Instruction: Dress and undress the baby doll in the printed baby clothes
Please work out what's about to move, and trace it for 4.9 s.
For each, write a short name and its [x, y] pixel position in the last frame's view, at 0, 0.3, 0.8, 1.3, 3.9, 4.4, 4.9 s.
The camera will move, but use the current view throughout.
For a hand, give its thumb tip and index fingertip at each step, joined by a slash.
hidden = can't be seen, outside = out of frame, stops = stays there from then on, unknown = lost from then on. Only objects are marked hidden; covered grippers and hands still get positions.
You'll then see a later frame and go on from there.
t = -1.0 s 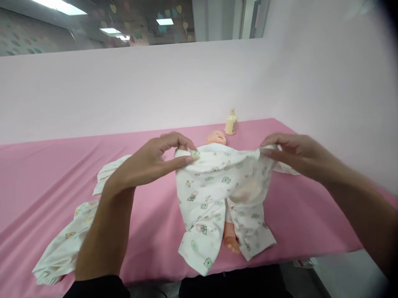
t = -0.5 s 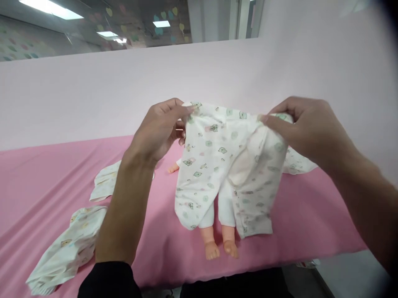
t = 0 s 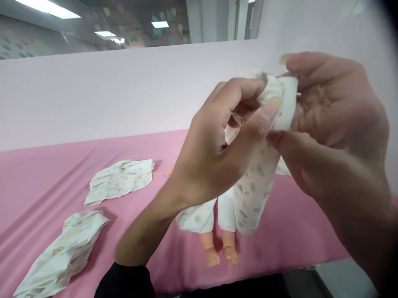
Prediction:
green-printed baby pants: [258, 170] [277, 144] [280, 223] [265, 201] [311, 193] stops
white printed baby shirt: [120, 180] [120, 180] [120, 180] [120, 180] hidden [123, 171] [168, 197]
left hand: [273, 107]/[275, 108] [285, 151]/[250, 97] [296, 186]/[278, 190] [280, 180]/[266, 178] unknown

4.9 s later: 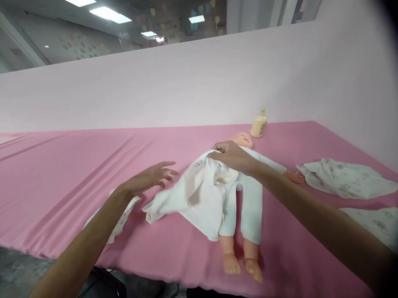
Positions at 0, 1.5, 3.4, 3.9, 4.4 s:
white printed baby shirt: [198, 192] [188, 175] stops
baby doll: [244, 182] [244, 182] [235, 177] [238, 176] [242, 174]
left hand: [169, 173]/[176, 164] [166, 149]/[163, 148] [218, 165]/[219, 176] stops
right hand: [209, 157]/[215, 160] [200, 137]/[209, 140] [246, 157]/[242, 176] unknown

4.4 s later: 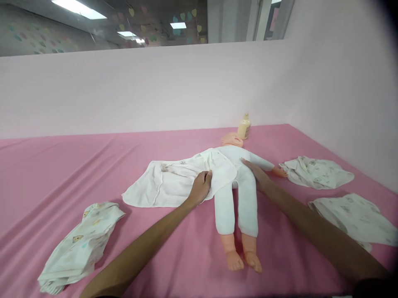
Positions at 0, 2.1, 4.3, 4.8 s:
baby doll: [235, 176] hidden hidden [226, 178]

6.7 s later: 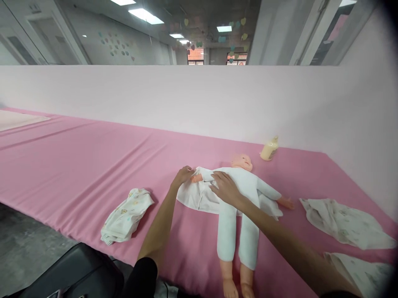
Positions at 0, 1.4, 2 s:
left hand: [196, 170]/[193, 171] [216, 168]/[214, 171] [217, 174]/[216, 171]
right hand: [212, 184]/[210, 177] [213, 182]/[212, 179] [222, 179]/[225, 172]

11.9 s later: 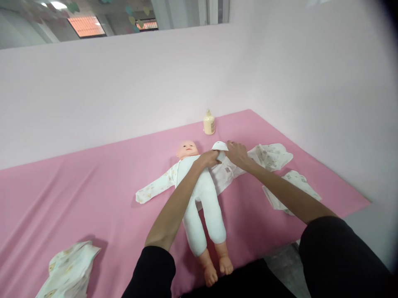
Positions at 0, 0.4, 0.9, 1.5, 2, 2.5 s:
left hand: [221, 163]/[219, 158] [223, 160]/[222, 156] [223, 159]/[221, 157] [224, 161]/[222, 160] [208, 165]/[214, 171] unknown
right hand: [228, 149]/[227, 148] [226, 151]/[225, 149] [243, 148]/[242, 151] [229, 157]/[227, 157] [209, 170]/[205, 172] [214, 163]/[217, 159]

